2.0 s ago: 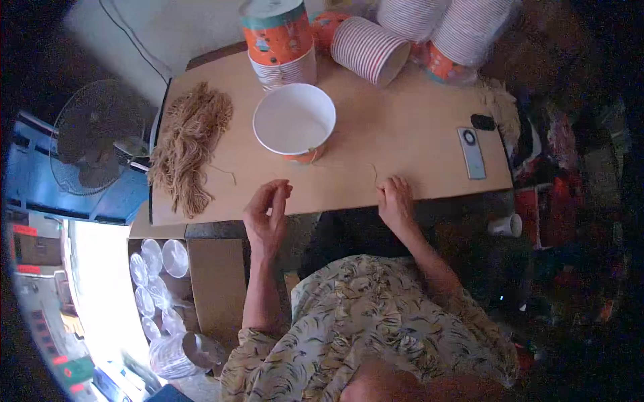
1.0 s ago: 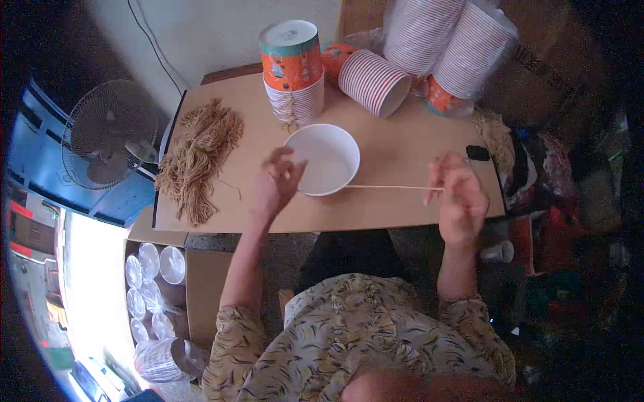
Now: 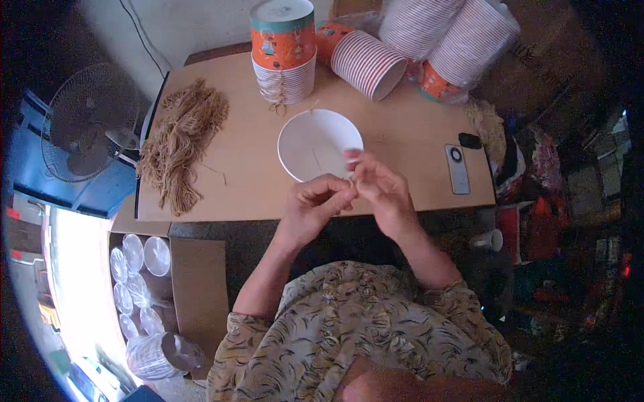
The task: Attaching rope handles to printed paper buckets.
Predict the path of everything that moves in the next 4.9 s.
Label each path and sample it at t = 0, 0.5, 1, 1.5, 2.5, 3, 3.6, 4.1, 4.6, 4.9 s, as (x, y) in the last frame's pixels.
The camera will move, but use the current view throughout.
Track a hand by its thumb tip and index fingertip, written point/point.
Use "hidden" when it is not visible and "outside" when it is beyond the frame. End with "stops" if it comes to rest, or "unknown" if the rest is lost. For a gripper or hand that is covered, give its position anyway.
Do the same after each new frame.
orange printed paper bucket: (320, 147) (320, 147) (320, 147) (319, 156) (327, 173) (326, 161) (317, 155) (318, 155) (324, 146) (324, 146)
piece of brown twine: (348, 179) (341, 196) (338, 192) (338, 173) (329, 169) (331, 164) (301, 160) (317, 176) (325, 164) (324, 154)
left hand: (350, 194)/(352, 192) (335, 214)/(336, 212) (336, 206)/(339, 205) (318, 206)/(322, 197) (326, 225)/(332, 214) (322, 210)/(340, 198) (320, 198)/(334, 187) (311, 197)/(317, 191) (328, 190)/(329, 193) (325, 172)/(325, 174)
right hand: (364, 174)/(351, 168) (351, 200)/(349, 198) (344, 189)/(343, 188) (344, 171)/(346, 173) (348, 203)/(354, 203) (353, 199)/(357, 199) (338, 200)/(334, 198) (360, 190)/(356, 185) (344, 184)/(344, 180) (345, 187)/(348, 180)

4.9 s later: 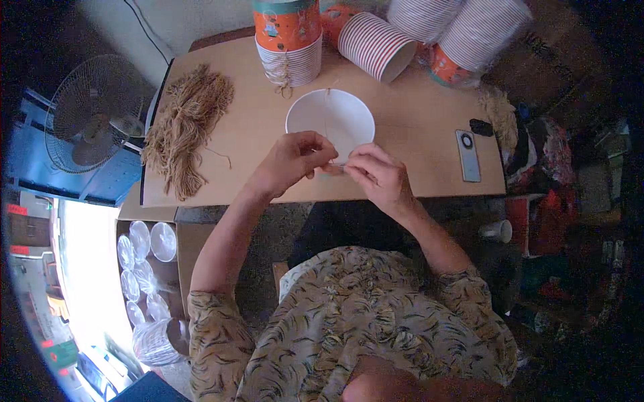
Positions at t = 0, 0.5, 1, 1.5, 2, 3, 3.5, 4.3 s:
orange printed paper bucket: (330, 125) (332, 131) (331, 129) (333, 126) (340, 127) (342, 128) stops
piece of brown twine: (329, 136) (339, 159) (351, 129) (356, 124) (358, 122) (358, 122) (367, 128) (361, 129)
left hand: (330, 154)/(330, 156) (339, 146)/(347, 159) (336, 147)/(349, 158) (342, 147)/(352, 154) (342, 153)/(344, 152) (331, 150)/(331, 149) (334, 151)/(335, 151) (338, 153)/(341, 151)
right hand: (351, 170)/(354, 162) (352, 153)/(354, 150) (361, 137)/(357, 139) (361, 135)/(358, 135) (357, 132)/(356, 135) (357, 139)/(355, 138) (342, 163)/(348, 152) (351, 154)/(350, 152)

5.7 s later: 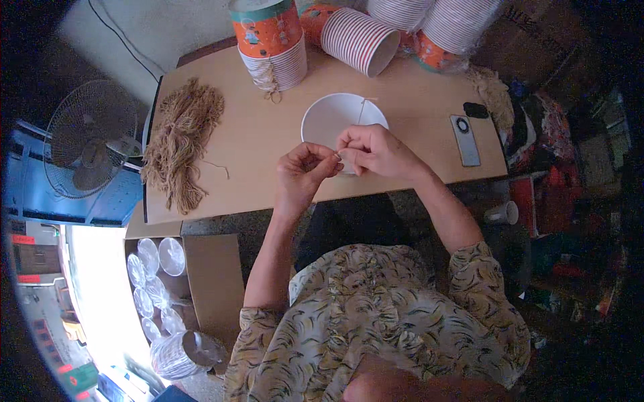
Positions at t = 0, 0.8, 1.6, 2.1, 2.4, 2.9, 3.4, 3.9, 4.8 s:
orange printed paper bucket: (342, 127) (348, 129) (348, 133) (350, 136) (353, 137) (356, 144) (306, 47) outside outside
piece of brown twine: (358, 121) (363, 119) (340, 142) (343, 142) (355, 148) (332, 175) (280, 101) (217, 18) (225, 4)
left hand: (334, 156)/(331, 155) (332, 155)/(330, 155) (332, 155)/(335, 147) (334, 152)/(339, 150) (337, 164)/(340, 159) (344, 179)/(346, 169) (250, 109)/(255, 102) (169, 24)/(186, 5) (219, 6)/(219, 1)
right hand: (344, 154)/(343, 154) (342, 149)/(339, 150) (342, 134)/(340, 137) (348, 141)/(347, 140) (372, 130)/(368, 128) (354, 95)/(350, 91) (355, 80)/outside outside outside

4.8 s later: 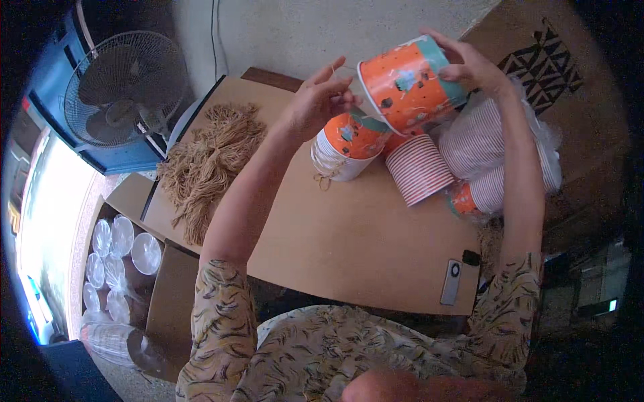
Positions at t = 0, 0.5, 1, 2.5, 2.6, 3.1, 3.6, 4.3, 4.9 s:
orange printed paper bucket: (411, 85) (383, 96) (367, 116) (367, 117) (367, 117) (366, 119) stops
orange printed paper bucket: (433, 195) (433, 195) (433, 195) (433, 195) (433, 195) (433, 195) (433, 195) (439, 191) (399, 241)
piece of brown twine: (348, 76) (351, 137) (343, 157) (337, 160) (337, 160) (334, 160) hidden hidden hidden
left hand: (346, 81)/(341, 64) (330, 113)/(327, 97) (324, 137)/(319, 120) (320, 135)/(311, 110) (320, 136)/(310, 111) (318, 134)/(305, 109) (374, 181)/(377, 173) (423, 193)/(428, 181) (313, 228)/(313, 221)
right hand: (444, 76)/(423, 35) (411, 89)/(388, 40) (381, 113)/(354, 63) (374, 113)/(357, 65) (373, 114)/(356, 65) (368, 114)/(353, 68) (467, 179)/(464, 179) (426, 191)/(418, 190) (389, 266)/(393, 263)

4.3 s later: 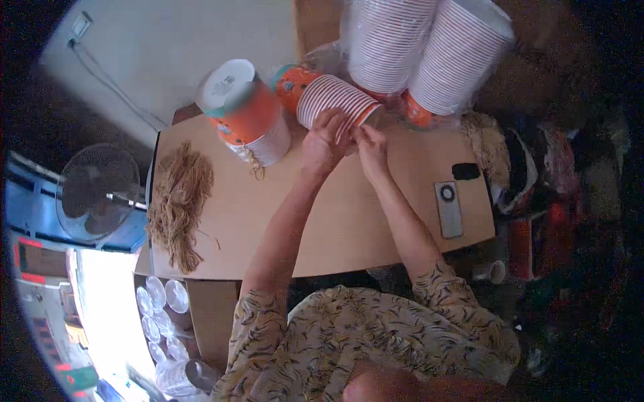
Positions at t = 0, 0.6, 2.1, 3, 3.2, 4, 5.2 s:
orange printed paper bucket: (369, 120) (322, 199) (280, 199) (280, 199) (280, 199) (280, 199) (305, 257)
piece of brown twine: (210, 229) (210, 229) (236, 241) (313, 250) (314, 248) (363, 215) (336, 261)
left hand: (350, 132)/(348, 117) (265, 216)/(262, 211) (275, 293)/(272, 287) (296, 250)/(303, 258) (295, 248)/(301, 255) (287, 242)/(286, 224) (277, 244)/(288, 241)
right hand: (358, 127)/(352, 130) (330, 227)/(331, 223) (276, 286)/(271, 283) (312, 253)/(312, 251) (312, 250)/(313, 249) (372, 206)/(374, 200) (298, 209)/(301, 205)

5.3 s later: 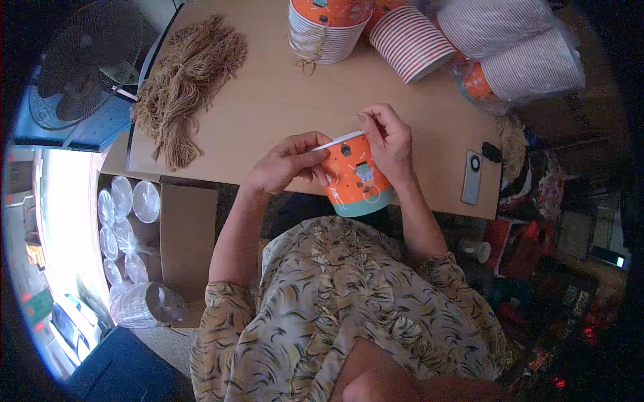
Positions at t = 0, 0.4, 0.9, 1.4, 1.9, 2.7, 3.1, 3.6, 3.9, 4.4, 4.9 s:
orange printed paper bucket: (354, 174) (355, 176) (352, 176) (320, 145) (305, 138) (316, 150) (318, 149) (314, 147) stops
piece of brown twine: (370, 189) (372, 191) (371, 193) (351, 179) (327, 175) (335, 186) (333, 187) (332, 185) (331, 185) stops
left hand: (326, 150)/(334, 151) (331, 152)/(335, 154) (332, 158)/(331, 156) (312, 188)/(318, 176) (301, 194)/(308, 185) (308, 205)/(313, 198) (310, 204)/(314, 196) (308, 202)/(319, 191) stops
right hand: (362, 118)/(365, 115) (361, 119)/(364, 116) (360, 118)/(361, 116) (353, 130)/(353, 129) (333, 173)/(335, 176) (338, 183)/(341, 187) (336, 183)/(340, 187) (337, 182)/(339, 186) (336, 183)/(340, 187) (335, 184)/(337, 188) (335, 192)/(332, 191)

